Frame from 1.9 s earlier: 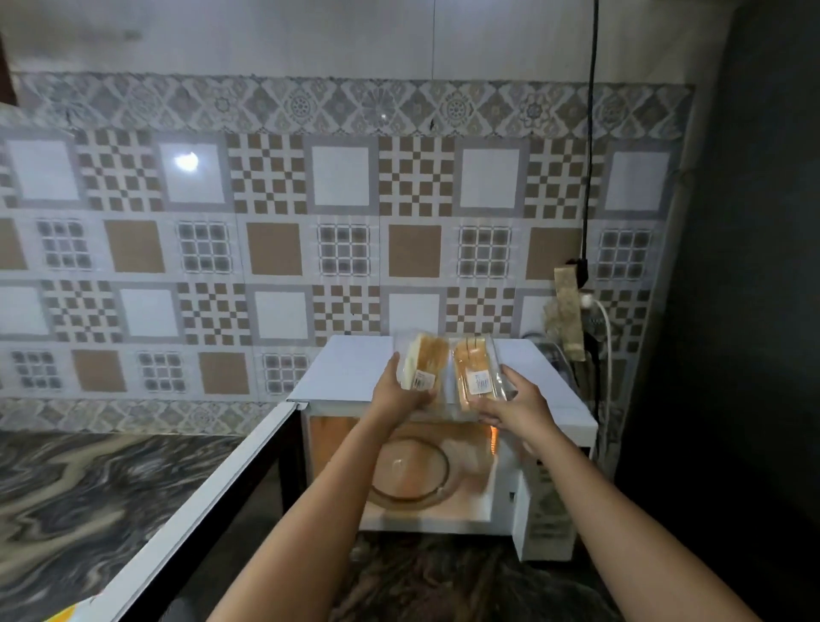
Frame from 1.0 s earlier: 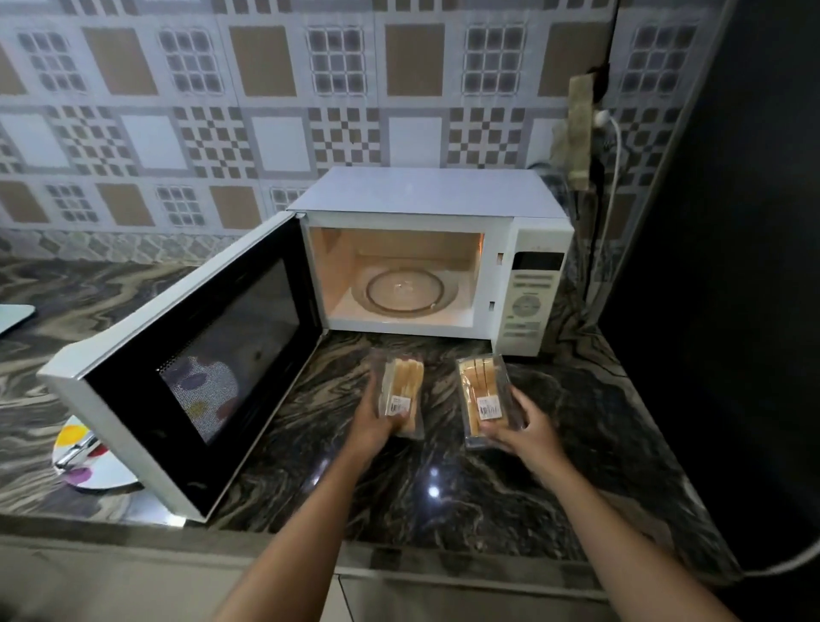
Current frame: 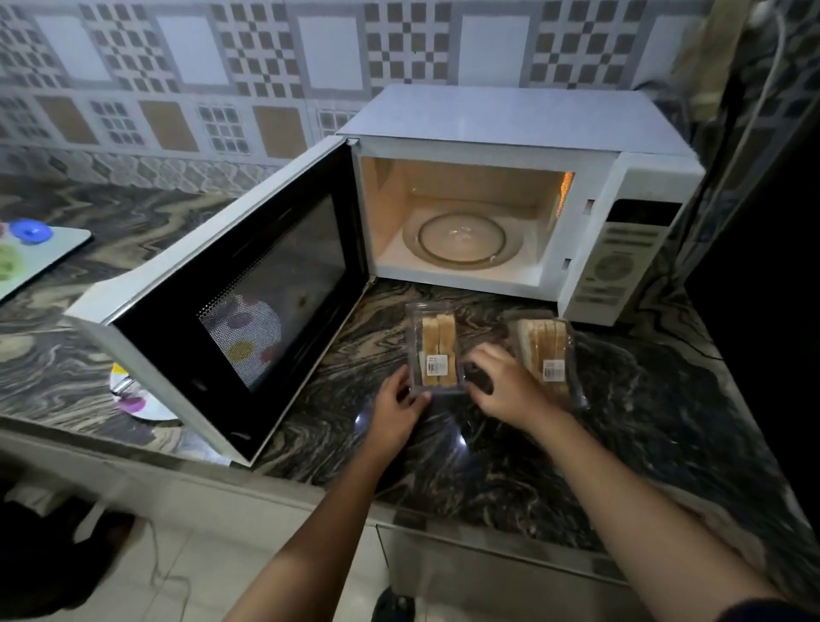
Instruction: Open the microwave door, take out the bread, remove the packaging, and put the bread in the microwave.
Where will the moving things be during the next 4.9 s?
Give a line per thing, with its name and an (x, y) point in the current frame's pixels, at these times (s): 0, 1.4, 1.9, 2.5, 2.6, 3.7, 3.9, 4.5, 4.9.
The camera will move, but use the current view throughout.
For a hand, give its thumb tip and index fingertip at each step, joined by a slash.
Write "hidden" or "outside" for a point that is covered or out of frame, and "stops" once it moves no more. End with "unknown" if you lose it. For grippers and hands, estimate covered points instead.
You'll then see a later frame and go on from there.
clear plastic sandwich container: (436, 350) (440, 342) (445, 338) stops
triangular bread sandwich: (438, 348) (443, 349) (442, 357) (448, 343) (461, 347) (479, 239) (477, 221) stops
left hand: (426, 396)/(409, 368) (432, 374)/(419, 373) (424, 383)/(421, 379) (430, 381)/(430, 374) (432, 383)/(433, 375) (411, 312)/(405, 295) stops
right hand: (465, 382)/(459, 361) (462, 270)/(469, 264) (411, 325)/(443, 328) (431, 317)/(458, 313) (443, 320)/(470, 318) (473, 213)/(486, 222) (469, 193)/(490, 193) (465, 230)/(489, 202) (469, 233)/(488, 217)

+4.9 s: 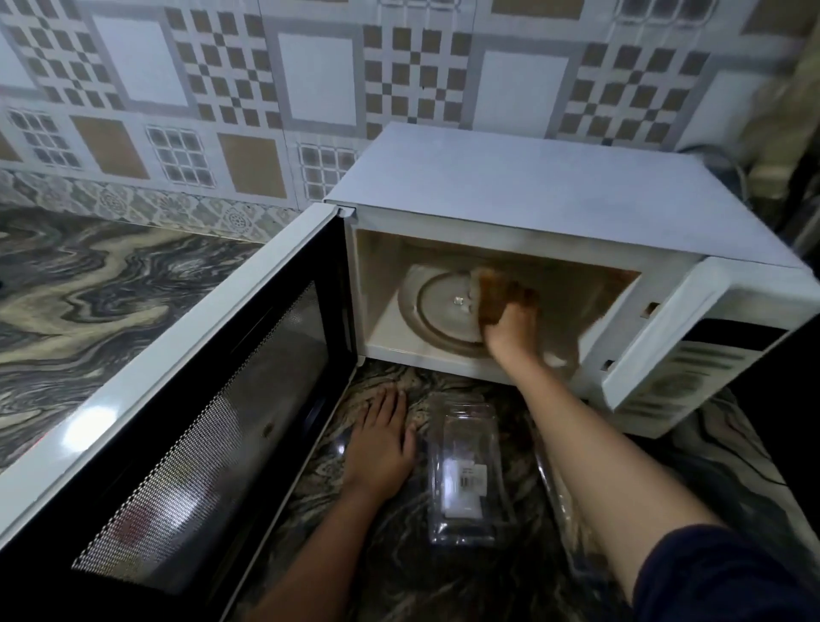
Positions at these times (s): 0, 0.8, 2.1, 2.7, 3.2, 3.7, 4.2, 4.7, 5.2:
clear plastic sandwich container: (570, 507) (586, 500) (619, 553) (623, 557) (614, 547) (620, 557) (611, 539) stops
triangular bread sandwich: hidden (585, 493) (614, 545) (612, 549) (605, 547) (638, 582) outside (769, 576) (499, 391)
left hand: (413, 419)/(402, 382) (431, 581)/(418, 547) outside/(575, 607) (584, 617)/(594, 619) outside (589, 621)/outside outside/(575, 610) outside/(435, 560) (393, 479)/(380, 434)
right hand: (482, 313)/(504, 291) (604, 588)/(590, 549) (629, 621)/(608, 621) (716, 523)/(735, 549) (569, 515)/(609, 502) (614, 544)/(650, 550) outside (749, 537)/(798, 520) (481, 369)/(514, 357)

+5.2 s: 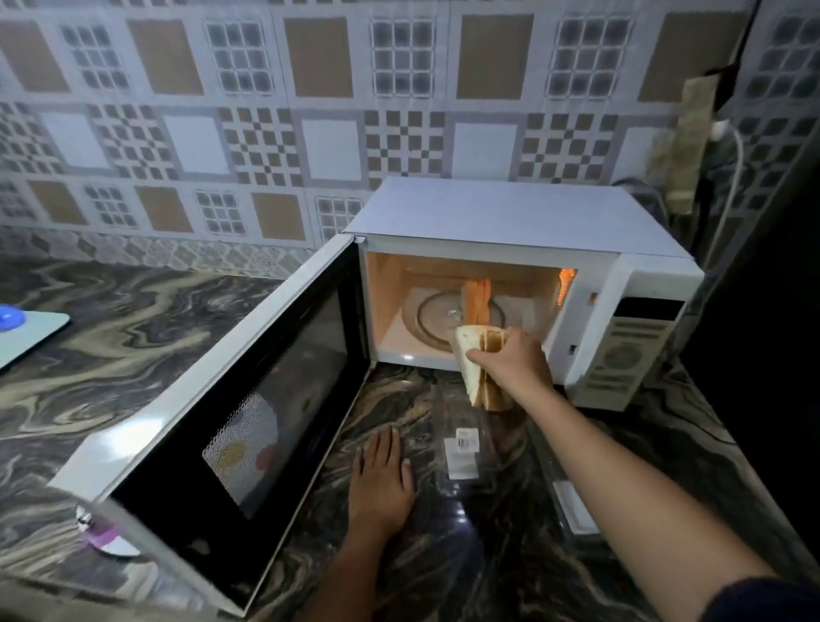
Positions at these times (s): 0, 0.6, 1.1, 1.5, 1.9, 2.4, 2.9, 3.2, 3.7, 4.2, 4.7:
clear plastic sandwich container: (463, 442) (463, 442) (463, 442) (463, 442) (463, 442) (463, 442) (463, 442) (463, 442) (466, 445) (461, 464) (465, 468)
triangular bread sandwich: (483, 365) (448, 323) (445, 325) (443, 315) (448, 303) stops
left hand: (405, 452)/(392, 418) (418, 416)/(413, 400) (414, 409)/(407, 389) (414, 409)/(407, 391) (413, 408)/(405, 390) (413, 400)/(405, 374) (413, 403)/(405, 382) (407, 392)/(406, 389) (441, 481)/(433, 473) (446, 517)/(444, 512) (471, 461)/(458, 443)
right hand: (468, 350)/(494, 343) (455, 302)/(456, 304) (429, 291)/(450, 285) (425, 292)/(451, 276) (438, 312)/(471, 279) (441, 322)/(460, 298) (455, 311)/(466, 297) (475, 351)/(488, 340) (483, 478)/(495, 465) (484, 517)/(487, 507) (561, 441)/(554, 448)

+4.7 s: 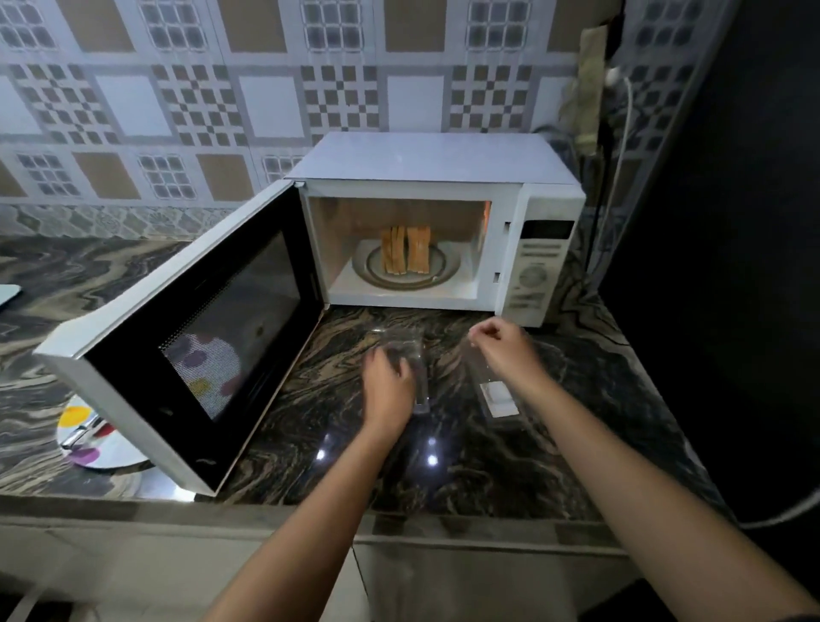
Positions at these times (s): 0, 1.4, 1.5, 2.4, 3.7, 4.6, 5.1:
clear plastic sandwich container: (400, 369) (403, 373) (403, 373) (403, 373) (395, 363) (365, 181) (389, 120)
clear plastic sandwich container: (497, 378) (494, 387) (494, 388) (496, 388) (491, 376) (482, 183) (459, 147)
left hand: (402, 360)/(394, 350) (490, 433)/(490, 437) (491, 433)/(490, 437) (491, 433)/(490, 436) (424, 379)/(379, 354) (382, 212)/(339, 177) (404, 134)/(370, 114)
right hand: (471, 334)/(466, 340) (531, 436)/(527, 441) (533, 432)/(525, 441) (531, 435)/(529, 439) (472, 399)/(505, 376) (474, 212)/(512, 164) (456, 140)/(475, 120)

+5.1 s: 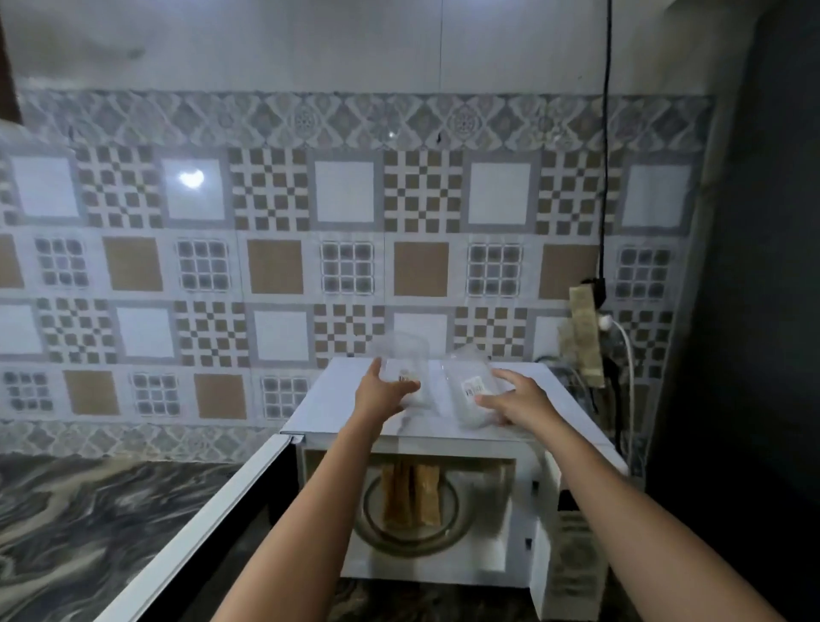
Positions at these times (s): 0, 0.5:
left hand: (418, 384)/(381, 358) (416, 384)/(389, 376)
right hand: (474, 394)/(489, 368) (472, 392)/(482, 384)

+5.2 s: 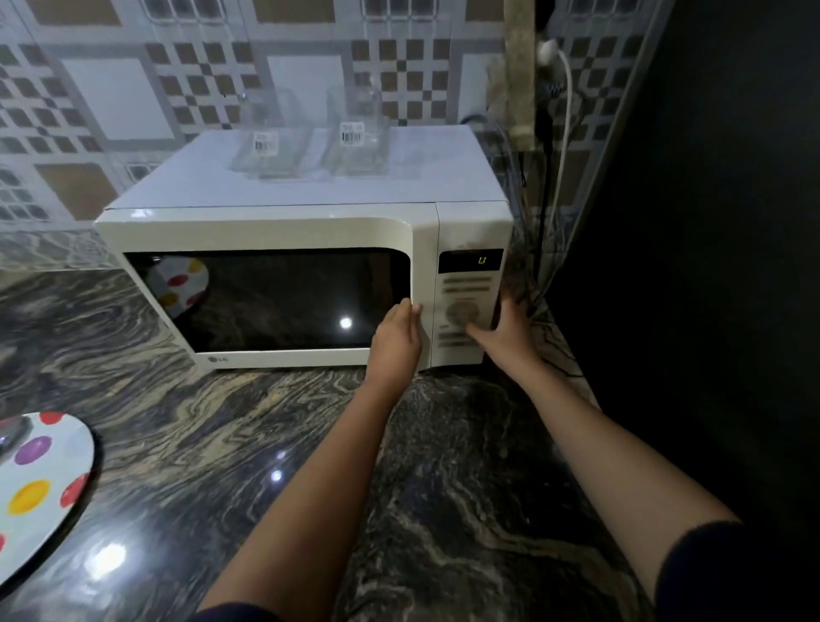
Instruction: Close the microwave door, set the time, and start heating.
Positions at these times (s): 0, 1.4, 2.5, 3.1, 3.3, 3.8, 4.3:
left hand: (415, 306)/(417, 327) (416, 306)/(419, 328) (393, 422)/(377, 389) stops
right hand: (461, 325)/(485, 288) (464, 311)/(483, 304) (463, 413)/(478, 381) stops

